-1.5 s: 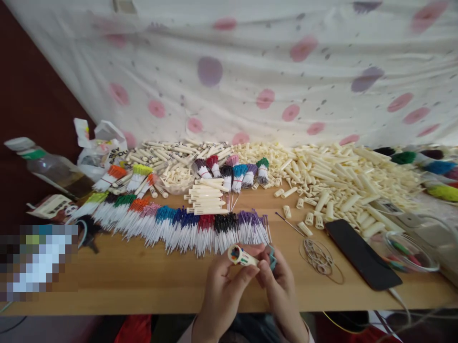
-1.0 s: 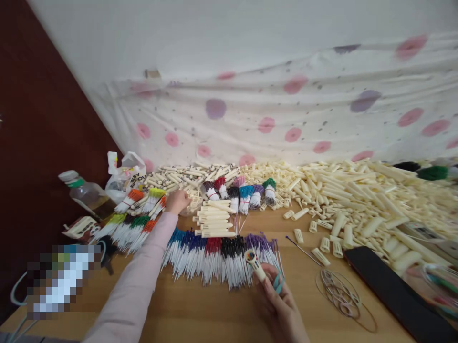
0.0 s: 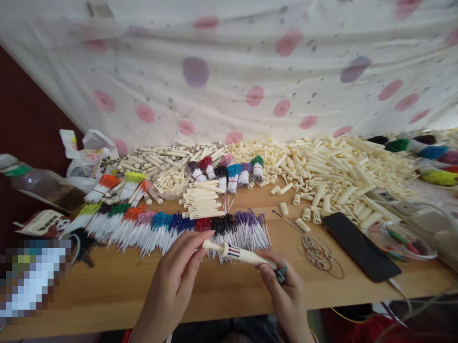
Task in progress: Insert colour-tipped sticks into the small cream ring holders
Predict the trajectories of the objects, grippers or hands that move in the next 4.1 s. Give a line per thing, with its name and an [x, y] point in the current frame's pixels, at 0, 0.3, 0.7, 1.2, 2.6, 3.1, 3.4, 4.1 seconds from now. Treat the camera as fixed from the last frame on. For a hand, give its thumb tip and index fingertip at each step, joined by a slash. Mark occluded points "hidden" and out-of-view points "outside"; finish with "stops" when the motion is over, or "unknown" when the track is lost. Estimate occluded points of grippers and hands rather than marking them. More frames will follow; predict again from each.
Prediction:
cream slotted pen barrel: [245, 255] [243, 261] [242, 264] [243, 264] [239, 259] [232, 267] [225, 276] [208, 289]
cream end cap with stem: [212, 246] [215, 254] [216, 254] [221, 250] [237, 240] [227, 246] [220, 258] [204, 279]
teal plastic pick tool: [281, 273] [281, 279] [280, 285] [276, 290] [254, 296] [248, 306] hidden hidden
left hand: [203, 247]/[218, 233] [210, 257]/[226, 247] [211, 247]/[214, 246] [216, 242]/[219, 243] [236, 251]/[247, 276] [225, 257]/[237, 287] [221, 272]/[236, 281] [189, 271]/[209, 307]
right hand: [261, 262]/[253, 255] [261, 267]/[253, 260] [254, 273]/[250, 261] [254, 275]/[244, 264] [240, 288]/[226, 278] [234, 297]/[220, 296] unknown

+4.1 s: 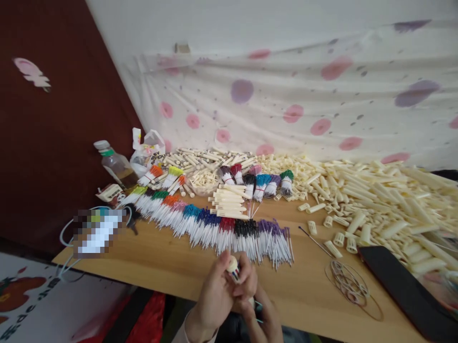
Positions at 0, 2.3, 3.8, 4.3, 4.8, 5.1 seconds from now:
cream slotted pen barrel: [235, 273] [229, 246] hidden hidden hidden hidden
cream end cap with stem: [232, 264] [224, 237] hidden hidden hidden hidden
left hand: [226, 248]/[237, 286] [217, 226]/[231, 254] [202, 135]/[209, 133] unknown

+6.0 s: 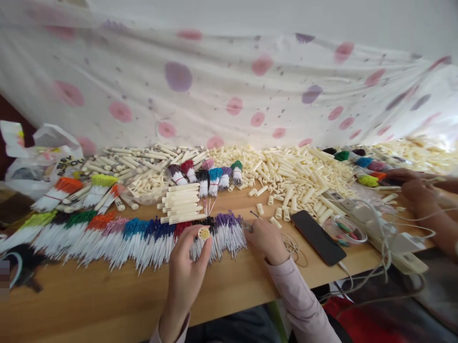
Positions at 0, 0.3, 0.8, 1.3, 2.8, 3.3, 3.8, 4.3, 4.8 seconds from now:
cream slotted pen barrel: [204, 233] [212, 253] [215, 258] [207, 250] [195, 255] [201, 266] [203, 271] [204, 271] [199, 267]
purple-tipped stick: hidden [282, 253] [233, 262] [205, 244] hidden hidden hidden hidden hidden
black-tipped stick: hidden hidden hidden hidden hidden [223, 267] [220, 272] [222, 272] [204, 263]
teal plastic pick tool: hidden hidden [246, 275] [260, 265] hidden [251, 287] [238, 292] [240, 293] [240, 278]
left hand: [207, 237]/[208, 231] [207, 253]/[213, 243] [210, 257]/[217, 246] [211, 256]/[212, 249] [191, 260]/[193, 253] [195, 265]/[199, 256] [198, 272]/[203, 262] [198, 272]/[203, 261] [197, 272]/[199, 263]
right hand: [245, 227]/[248, 229] [254, 240]/[254, 246] [225, 258]/[221, 256] [230, 254]/[231, 244] [219, 236]/[219, 240] [220, 266]/[219, 268] [215, 271]/[211, 271] [218, 270]/[213, 271] [212, 268]/[216, 257]

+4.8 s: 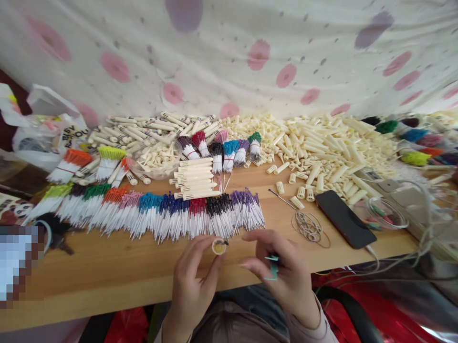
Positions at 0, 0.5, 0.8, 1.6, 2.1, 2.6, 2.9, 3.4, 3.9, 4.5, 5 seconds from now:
cream slotted pen barrel: [219, 247] [174, 238] [176, 239] [175, 256] [174, 260] [175, 261] [175, 257] [169, 249] [169, 248] [173, 253] [170, 258]
red-tipped stick: hidden hidden hidden [179, 254] [168, 265] [171, 260] [179, 254] [170, 244] [170, 242] hidden hidden
dark blue-tipped stick: hidden hidden hidden hidden hidden hidden hidden hidden hidden [180, 247] [172, 259]
teal plastic pick tool: [273, 268] [208, 219] [207, 228] [197, 282] [178, 297] [182, 286] [206, 244] [196, 228] [190, 219] [185, 263] [178, 270]
left hand: [217, 251]/[219, 243] [181, 240]/[174, 237] [180, 240]/[175, 236] [174, 255]/[173, 249] [175, 259]/[171, 252] [173, 258]/[172, 251] [174, 256]/[172, 249] [172, 253]/[167, 248] [171, 252]/[166, 247] [172, 254]/[167, 249] [170, 255]/[166, 251]
right hand: [237, 254]/[242, 242] [205, 220]/[206, 222] [205, 218]/[204, 221] [180, 250]/[174, 258] [169, 265]/[161, 266] [170, 260]/[166, 262] [182, 238]/[185, 233] [191, 218]/[193, 221] [192, 223]/[191, 229] [169, 254]/[159, 257] [172, 260]/[158, 254]

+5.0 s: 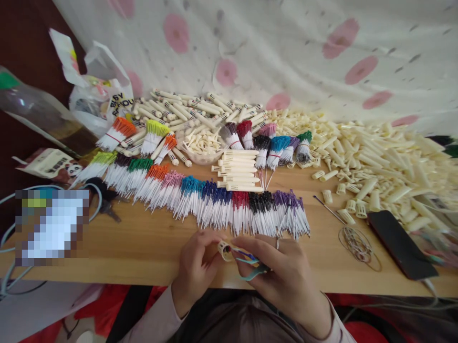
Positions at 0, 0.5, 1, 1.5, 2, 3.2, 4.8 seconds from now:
cream slotted pen barrel: [225, 251] [225, 247] [220, 242] [219, 238] [220, 237] [221, 248] [210, 242]
dark blue-tipped stick: [243, 255] [227, 243] hidden hidden hidden hidden hidden
light blue-tipped stick: hidden hidden hidden hidden hidden [250, 260] [209, 237]
teal plastic pick tool: [253, 270] [272, 241] hidden hidden hidden [281, 292] [207, 189]
left hand: [223, 247]/[222, 242] [222, 246]/[220, 240] [222, 241]/[217, 237] [222, 240]/[215, 235] [223, 240]/[214, 236] [221, 245]/[217, 240] [225, 241]/[217, 246]
right hand: [240, 255]/[229, 247] [249, 233]/[244, 229] [228, 213]/[229, 217] [204, 196]/[204, 198] [194, 197]/[199, 190] [251, 254]/[242, 256] [199, 196]/[204, 195]

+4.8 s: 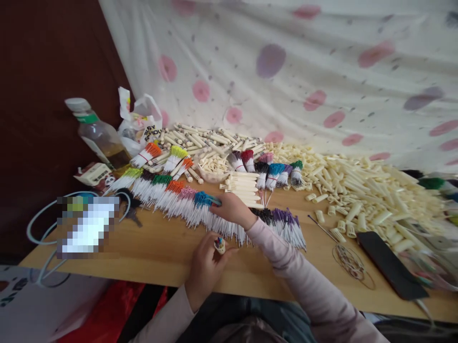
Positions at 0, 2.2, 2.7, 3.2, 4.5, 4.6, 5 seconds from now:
cream slotted pen barrel: [220, 246] [266, 278] [288, 293] [296, 291] [288, 286] [285, 282] [281, 280]
light blue-tipped stick: [218, 241] [268, 275] [290, 290] [298, 288] hidden hidden hidden
pink-tipped stick: hidden hidden [358, 320] [345, 305] [308, 287] [304, 283] [299, 280]
teal plastic pick tool: [216, 202] hidden outside outside [340, 321] [331, 305] [329, 309]
left hand: [232, 245]/[225, 250] [274, 270]/[272, 273] [292, 283]/[293, 286] [300, 282]/[294, 284] [295, 282]/[286, 281] [290, 278]/[284, 279] [277, 271]/[281, 276]

